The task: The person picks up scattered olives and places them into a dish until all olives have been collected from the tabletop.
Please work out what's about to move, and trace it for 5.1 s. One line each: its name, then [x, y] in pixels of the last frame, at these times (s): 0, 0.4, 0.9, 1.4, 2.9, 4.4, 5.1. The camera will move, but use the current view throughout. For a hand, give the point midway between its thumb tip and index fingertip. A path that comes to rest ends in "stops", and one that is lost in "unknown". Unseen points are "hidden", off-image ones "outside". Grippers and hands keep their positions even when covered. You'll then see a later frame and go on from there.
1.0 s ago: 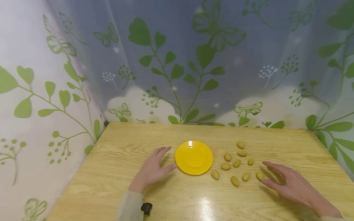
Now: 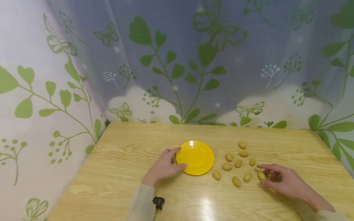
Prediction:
yellow-green olive: [262, 176] [261, 176] [261, 176] [261, 176] [264, 176] [248, 162] [235, 161]
right hand: [255, 171] [254, 172] [255, 172] [254, 172] [256, 173] [243, 160] [231, 159]

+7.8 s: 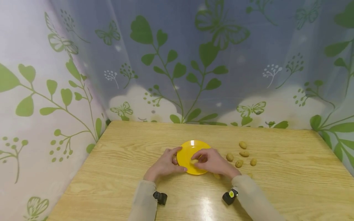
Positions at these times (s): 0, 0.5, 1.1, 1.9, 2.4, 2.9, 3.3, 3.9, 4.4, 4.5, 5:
right hand: [192, 161] [192, 163] [194, 161] [213, 160] [225, 161] [235, 165] [241, 169] [246, 170] [244, 173] stops

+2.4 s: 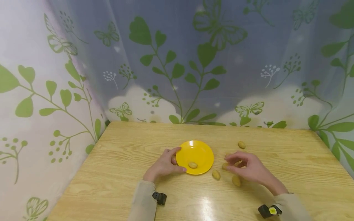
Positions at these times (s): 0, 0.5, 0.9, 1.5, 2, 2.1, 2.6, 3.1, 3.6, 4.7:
yellow-green olive: hidden hidden [246, 177] [246, 177] [247, 176] [247, 176] [247, 176] [248, 176] [250, 174] [237, 163]
right hand: [223, 161] [234, 165] [240, 168] [244, 170] [243, 173] [242, 173] [242, 173] [243, 173] [244, 172] [232, 161]

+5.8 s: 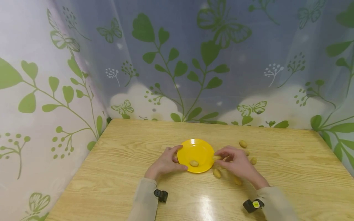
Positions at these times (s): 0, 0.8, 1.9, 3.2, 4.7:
yellow-green olive: [216, 158] [204, 155] [192, 157] [189, 159] [190, 159]
right hand: [213, 156] [202, 153] [190, 156] [188, 156] [209, 157]

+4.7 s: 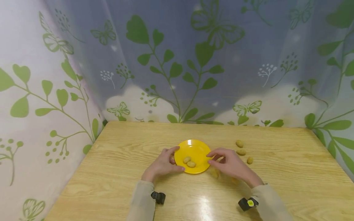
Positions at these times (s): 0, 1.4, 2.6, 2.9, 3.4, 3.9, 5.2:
yellow-green olive: [235, 180] [235, 180] [235, 180] [234, 179] [234, 180] [235, 180] [231, 167]
right hand: [206, 157] [228, 166] [230, 176] [229, 177] [229, 177] [230, 176] [227, 165]

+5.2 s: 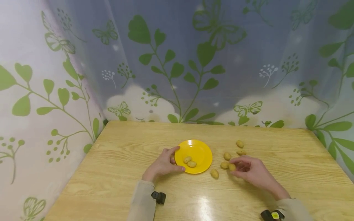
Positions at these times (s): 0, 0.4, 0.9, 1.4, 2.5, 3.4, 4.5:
yellow-green olive: [232, 167] [228, 165] [225, 162] [222, 160] [207, 151] [197, 151] [187, 152]
right hand: [228, 165] [225, 162] [222, 160] [218, 158] [204, 150] [194, 150] [185, 151]

